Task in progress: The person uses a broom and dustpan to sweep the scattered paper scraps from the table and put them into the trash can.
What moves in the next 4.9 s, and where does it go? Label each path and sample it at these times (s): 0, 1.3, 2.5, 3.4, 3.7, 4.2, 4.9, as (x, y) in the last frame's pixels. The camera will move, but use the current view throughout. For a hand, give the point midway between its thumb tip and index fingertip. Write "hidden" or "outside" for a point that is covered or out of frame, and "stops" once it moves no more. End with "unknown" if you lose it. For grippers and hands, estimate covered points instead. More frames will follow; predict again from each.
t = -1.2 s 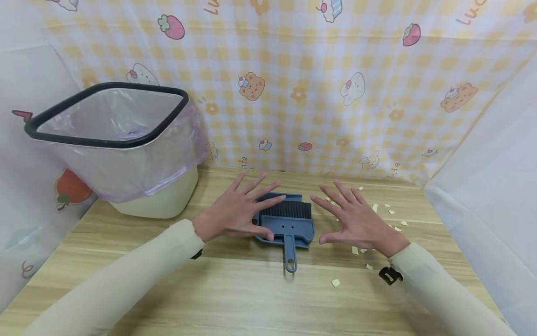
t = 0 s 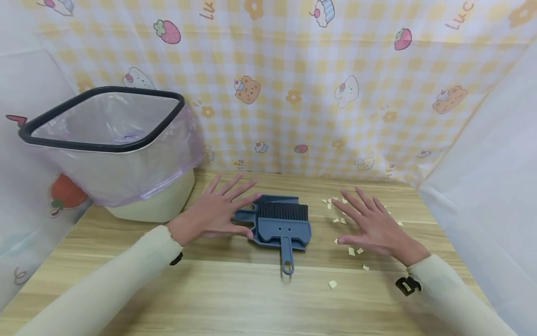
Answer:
blue hand brush with black bristles: (284, 228) (284, 228) (284, 228) (283, 228) (283, 223) (284, 212) (301, 199)
left hand: (253, 213) (242, 211) (247, 220) stops
right hand: (333, 220) (331, 211) (287, 242) (282, 244) (283, 238) (294, 224) (304, 207)

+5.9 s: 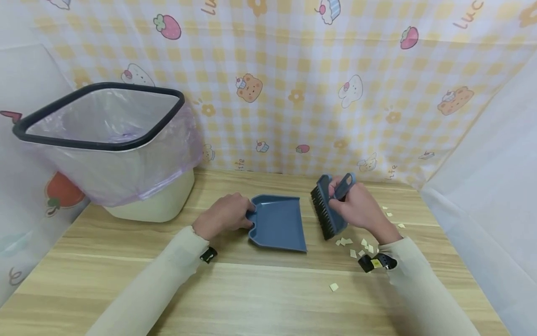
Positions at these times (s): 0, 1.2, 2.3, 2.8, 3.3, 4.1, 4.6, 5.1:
blue hand brush with black bristles: (331, 204) (333, 209) (351, 185) (341, 189) (334, 198) (345, 195) (352, 199) (334, 200)
bunch of pale yellow paper scraps: (344, 208) (344, 208) (344, 208) (341, 209) (341, 212) (337, 216) (337, 216) (331, 218)
right hand: (330, 200) (330, 198) (352, 184) (345, 192) (341, 202) (341, 197) (345, 194) (328, 199)

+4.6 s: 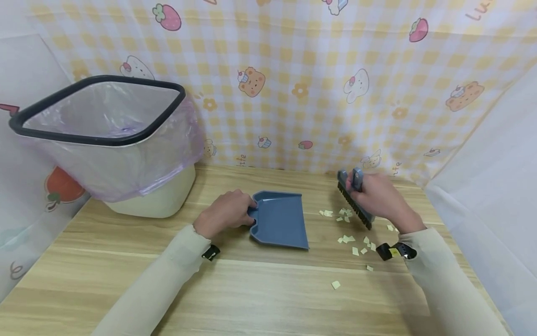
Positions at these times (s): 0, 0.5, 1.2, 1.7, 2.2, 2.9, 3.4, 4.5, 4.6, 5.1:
blue plastic dustpan: (279, 219) (279, 219) (278, 219) (278, 220) (278, 219) (278, 219) (276, 218) (270, 213) (270, 212) (270, 193)
blue hand brush with black bristles: (356, 197) (338, 198) (317, 204) (300, 205) (292, 194) (315, 204) (317, 208) (316, 210) stops
bunch of pale yellow paper scraps: (341, 215) (334, 216) (315, 222) (302, 223) (285, 218) (287, 218) (283, 216) (278, 212) (278, 211) (278, 192)
left hand: (251, 216) (251, 216) (251, 217) (251, 220) (251, 218) (252, 218) (248, 216) (241, 212) (240, 210) (234, 193)
right hand: (349, 192) (331, 197) (313, 204) (295, 202) (290, 194) (311, 198) stops

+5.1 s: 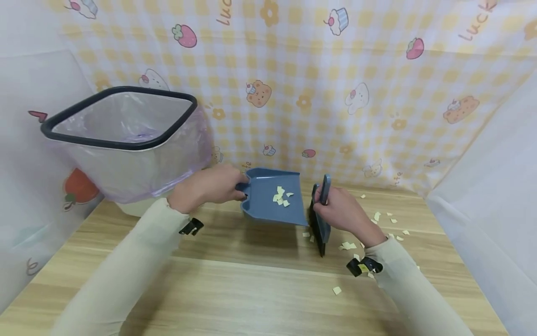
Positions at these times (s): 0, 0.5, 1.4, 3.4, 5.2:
blue plastic dustpan: (274, 197) (276, 175) (253, 142) (115, 101) (116, 82)
bunch of pale yellow paper scraps: (282, 196) (286, 176) (263, 142) (128, 103) hidden
left hand: (241, 196) (237, 174) (212, 142) (52, 110) (47, 86)

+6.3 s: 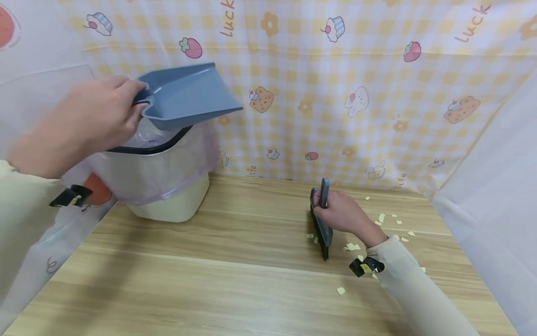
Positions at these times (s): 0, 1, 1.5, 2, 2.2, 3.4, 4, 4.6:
blue plastic dustpan: (188, 95) (265, 150) (277, 185) (283, 209) (282, 214) (280, 224) stops
blue hand brush with black bristles: (322, 221) (322, 221) (323, 220) (323, 220) (323, 220) (324, 219) (331, 217) (349, 240)
left hand: (136, 94) (229, 147) (246, 182) (256, 204) (256, 208) (255, 217) (254, 220) (254, 221)
right hand: (314, 209) (314, 209) (315, 210) (316, 209) (317, 209) (317, 209) (325, 206) (352, 233)

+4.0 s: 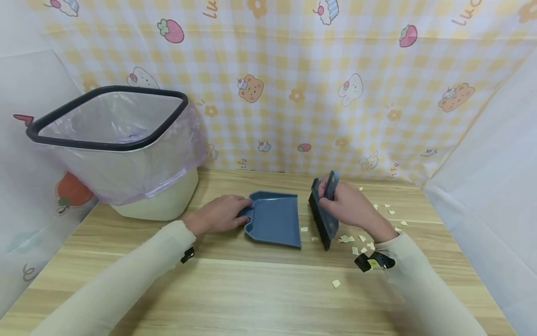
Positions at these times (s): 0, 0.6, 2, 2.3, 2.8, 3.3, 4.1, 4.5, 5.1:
blue hand brush with black bristles: (326, 212) (344, 236) (342, 220) (349, 213) (381, 221) (371, 222) (360, 210) (369, 223) (330, 225)
bunch of pale yellow paper scraps: (354, 244) (354, 244) (354, 244) (354, 244) (354, 244) (349, 230) (332, 225) (332, 225) (317, 223)
right hand: (319, 200) (347, 228) (345, 218) (351, 212) (372, 211) (361, 212) (356, 198) (357, 211) (318, 212)

